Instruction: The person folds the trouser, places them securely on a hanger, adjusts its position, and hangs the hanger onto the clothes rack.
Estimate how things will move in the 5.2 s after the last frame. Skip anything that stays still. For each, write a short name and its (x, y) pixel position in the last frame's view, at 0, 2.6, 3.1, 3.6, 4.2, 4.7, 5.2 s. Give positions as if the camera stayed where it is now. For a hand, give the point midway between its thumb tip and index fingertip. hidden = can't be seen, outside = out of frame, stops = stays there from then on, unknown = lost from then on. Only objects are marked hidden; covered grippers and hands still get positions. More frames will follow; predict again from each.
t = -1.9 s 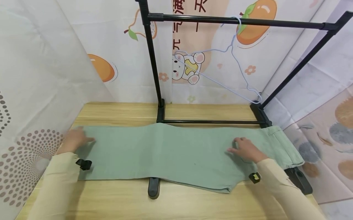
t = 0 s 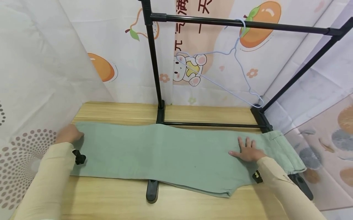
right hand: (235, 146) (235, 145) (236, 146) (234, 145) (193, 142) (239, 142) (220, 154)

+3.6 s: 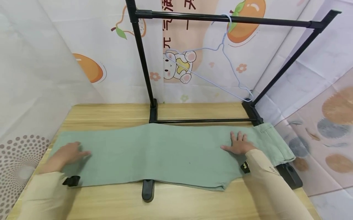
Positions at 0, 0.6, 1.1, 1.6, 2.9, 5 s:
left hand: (85, 150) (121, 145) (91, 142) (96, 150) (126, 163) (100, 149)
right hand: (226, 140) (186, 140) (231, 137) (213, 150) (194, 166) (241, 141)

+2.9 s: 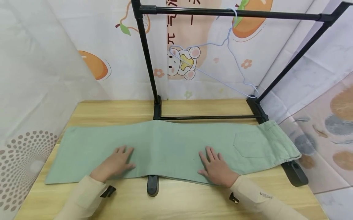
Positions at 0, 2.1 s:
left hand: (130, 159) (106, 145)
right hand: (198, 163) (246, 138)

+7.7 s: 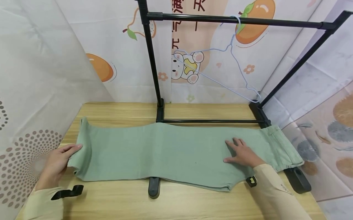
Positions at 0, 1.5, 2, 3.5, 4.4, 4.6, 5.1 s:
light green trousers: (185, 155) (193, 156) (195, 156) stops
left hand: (77, 147) (135, 135) (144, 133) (166, 138) stops

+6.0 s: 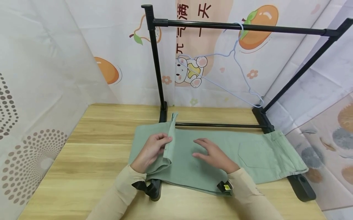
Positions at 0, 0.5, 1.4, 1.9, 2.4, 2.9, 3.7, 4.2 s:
light green trousers: (201, 161) (210, 151) (207, 156) (208, 157) (209, 157) (211, 157) (215, 156) (217, 155)
left hand: (170, 140) (172, 140) (172, 139) (171, 139) (172, 139) (170, 151) (159, 155) (149, 151)
right hand: (192, 149) (178, 155) (170, 157) (174, 157) (176, 158) (177, 155) (181, 146) (184, 142)

